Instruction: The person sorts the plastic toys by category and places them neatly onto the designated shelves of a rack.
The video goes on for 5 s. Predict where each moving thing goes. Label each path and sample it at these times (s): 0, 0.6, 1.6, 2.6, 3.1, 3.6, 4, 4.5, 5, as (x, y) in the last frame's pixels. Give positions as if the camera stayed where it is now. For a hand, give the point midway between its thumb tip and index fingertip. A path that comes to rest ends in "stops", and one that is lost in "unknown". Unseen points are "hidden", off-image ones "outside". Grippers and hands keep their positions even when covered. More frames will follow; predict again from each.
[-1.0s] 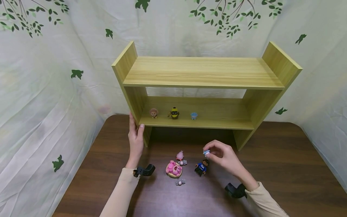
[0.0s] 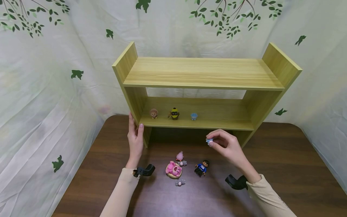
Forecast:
small light blue figurine: (209, 141) (210, 132) (209, 118) stops
right hand: (204, 141) (203, 132) (202, 117) (201, 116) (206, 114) (205, 123) (194, 139) (179, 159) (173, 166)

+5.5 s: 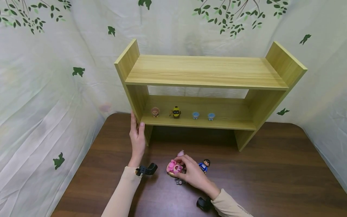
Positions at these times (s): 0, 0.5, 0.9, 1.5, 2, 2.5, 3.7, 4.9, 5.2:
pink bear toy on a yellow base: (175, 168) (175, 168) (175, 167) (178, 162) (185, 157) (190, 151) (209, 143) (229, 124) (231, 120)
right hand: (169, 167) (169, 167) (169, 166) (174, 159) (181, 153) (188, 145) (200, 141) (222, 122) (225, 117)

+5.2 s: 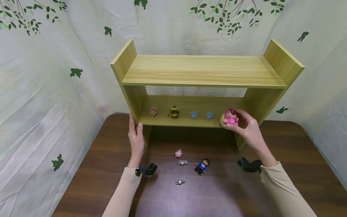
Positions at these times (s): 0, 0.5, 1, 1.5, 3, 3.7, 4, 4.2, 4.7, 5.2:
right hand: (223, 116) (225, 111) (223, 111) (223, 111) (221, 126) (208, 149) (206, 154) (204, 156) (198, 163) (195, 165)

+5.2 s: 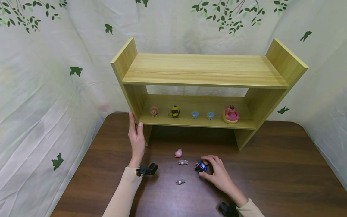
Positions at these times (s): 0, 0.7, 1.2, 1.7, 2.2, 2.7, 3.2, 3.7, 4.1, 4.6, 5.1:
block figure with blue shirt and black hair: (202, 166) (202, 164) (202, 163) (204, 160) (204, 155) (202, 149) (196, 140) (187, 121) (183, 102) (178, 83) (168, 67)
right hand: (195, 165) (195, 164) (195, 161) (196, 156) (198, 150) (195, 145) (190, 134) (181, 117) (176, 96) (173, 77) (161, 60)

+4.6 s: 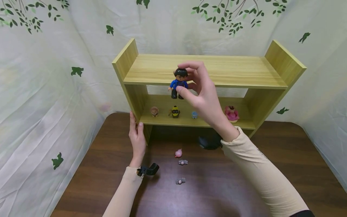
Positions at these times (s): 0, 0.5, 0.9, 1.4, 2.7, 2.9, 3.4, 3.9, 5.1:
block figure with blue shirt and black hair: (179, 84) (168, 68) (162, 64) (154, 61) stops
right hand: (173, 77) (162, 61) (155, 57) (146, 54) (144, 58) (146, 58) (156, 57) (165, 68) (182, 112)

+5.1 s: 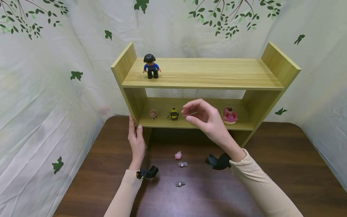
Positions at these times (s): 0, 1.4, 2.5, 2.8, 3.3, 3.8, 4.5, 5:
small gray rabbit figurine: (183, 165) (183, 165) (182, 165) (181, 165) (182, 163) (181, 157) (186, 144) (185, 134)
right hand: (180, 114) (178, 156) (176, 164) (175, 165) (176, 163) (175, 157) (180, 143) (179, 133)

